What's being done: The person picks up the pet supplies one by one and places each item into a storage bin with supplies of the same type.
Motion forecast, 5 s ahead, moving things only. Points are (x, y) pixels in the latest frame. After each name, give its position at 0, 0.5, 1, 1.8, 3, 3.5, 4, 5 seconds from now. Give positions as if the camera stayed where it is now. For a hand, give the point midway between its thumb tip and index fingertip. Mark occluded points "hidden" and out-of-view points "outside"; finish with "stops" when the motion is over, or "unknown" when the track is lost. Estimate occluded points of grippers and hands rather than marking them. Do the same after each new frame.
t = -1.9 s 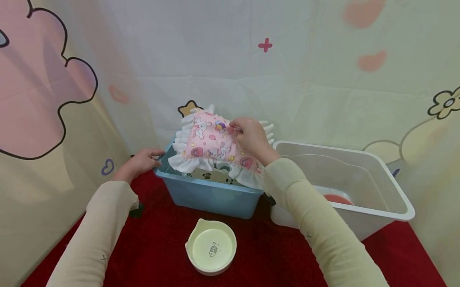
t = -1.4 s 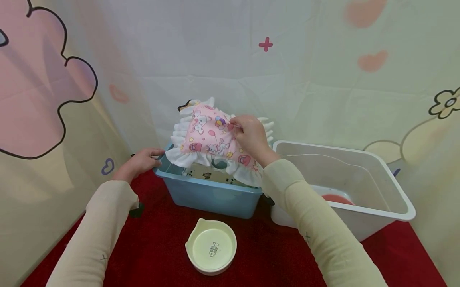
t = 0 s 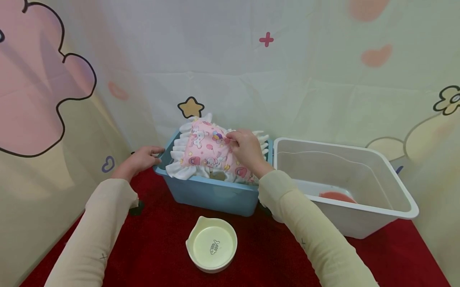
pink ruffled pet pillow: (218, 150) (219, 154) (219, 157) (220, 159) (219, 163) stops
right hand: (229, 140) (230, 144) (231, 146) (230, 151) (230, 157) (230, 160) (231, 163) (232, 164)

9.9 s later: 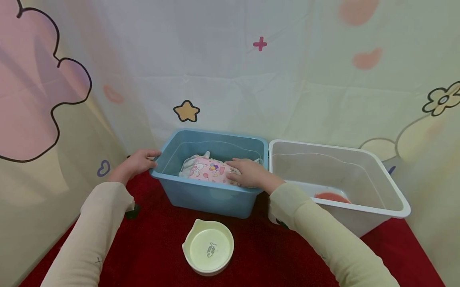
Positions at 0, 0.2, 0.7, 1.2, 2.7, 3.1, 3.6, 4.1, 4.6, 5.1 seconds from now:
right hand: (229, 168) (231, 169) (233, 170) (234, 170) (236, 183) (236, 187) (236, 190) (236, 195) (232, 202) (231, 206)

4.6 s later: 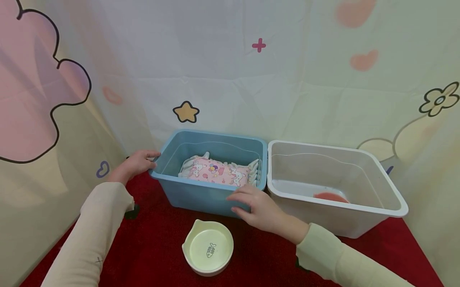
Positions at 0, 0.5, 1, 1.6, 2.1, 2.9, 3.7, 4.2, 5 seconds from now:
right hand: (232, 202) (231, 206) (230, 211) (230, 215) (229, 219) (228, 225) (228, 227) stops

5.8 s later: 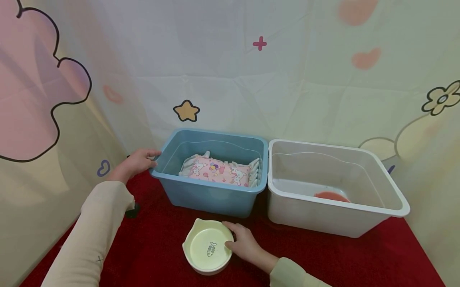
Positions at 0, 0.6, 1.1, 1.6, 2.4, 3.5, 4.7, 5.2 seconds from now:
pale yellow cat-shaped bowl: (208, 247) (208, 247) (208, 247) (208, 247) (208, 247) (209, 251) (219, 257) (220, 256)

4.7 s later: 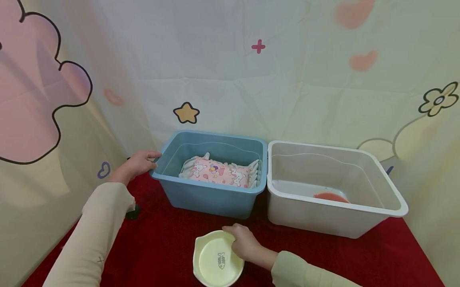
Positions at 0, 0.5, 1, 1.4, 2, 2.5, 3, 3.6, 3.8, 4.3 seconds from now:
pale yellow cat-shaped bowl: (218, 258) (220, 257) (225, 246) (228, 246) (231, 245) (233, 244) (235, 243) (239, 241) (240, 239) (243, 236)
right hand: (232, 230) (234, 227) (239, 217) (241, 216) (243, 214) (244, 213) (245, 212) (248, 209) (249, 207) (253, 203)

